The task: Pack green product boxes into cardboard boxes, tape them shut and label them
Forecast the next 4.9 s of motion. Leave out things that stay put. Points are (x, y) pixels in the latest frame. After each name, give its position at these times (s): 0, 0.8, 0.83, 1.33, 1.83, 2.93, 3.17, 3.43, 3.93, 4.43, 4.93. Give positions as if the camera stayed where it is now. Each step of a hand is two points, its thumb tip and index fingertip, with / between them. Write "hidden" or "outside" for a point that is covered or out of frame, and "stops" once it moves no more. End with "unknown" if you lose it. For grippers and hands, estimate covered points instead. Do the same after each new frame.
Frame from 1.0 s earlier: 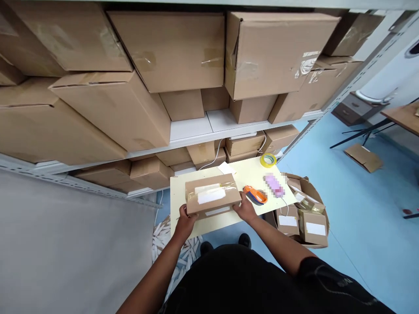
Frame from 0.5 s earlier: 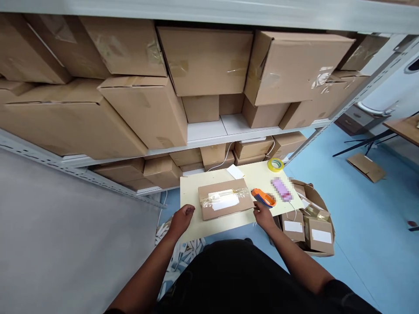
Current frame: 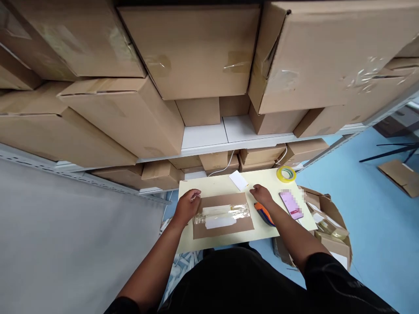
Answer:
white label sheet: (239, 181) (237, 178) (238, 178) (238, 178) (242, 178) (246, 176) (247, 178) (250, 181) (256, 183) (271, 191) (246, 180)
left hand: (198, 196)/(201, 194) (203, 190)/(205, 187) (203, 189)/(205, 186) (217, 180)/(218, 181) (235, 177)/(232, 174) (244, 181)/(242, 181) (249, 184)/(250, 181) (241, 179)/(246, 178) (242, 182)/(249, 177) (243, 182)/(248, 177) (235, 171)/(240, 184)
right hand: (252, 190)/(253, 189) (242, 181)/(244, 177) (243, 181)/(244, 176) (242, 182)/(248, 181) (249, 183)/(248, 178) (248, 176)/(247, 180) (249, 178)/(248, 180) (255, 183)/(255, 184) (260, 187)/(262, 188) (276, 193)/(277, 198) (261, 199)/(256, 197)

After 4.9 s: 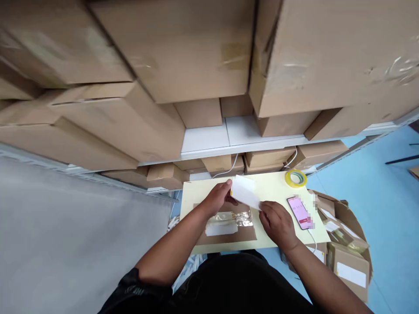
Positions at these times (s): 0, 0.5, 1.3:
white label sheet: (245, 191) (191, 235) (222, 284)
left hand: (233, 181)/(240, 193) (173, 244)/(175, 245) (160, 291)/(178, 280)
right hand: (262, 211)/(257, 208) (220, 247)/(222, 235) (217, 279)/(217, 262)

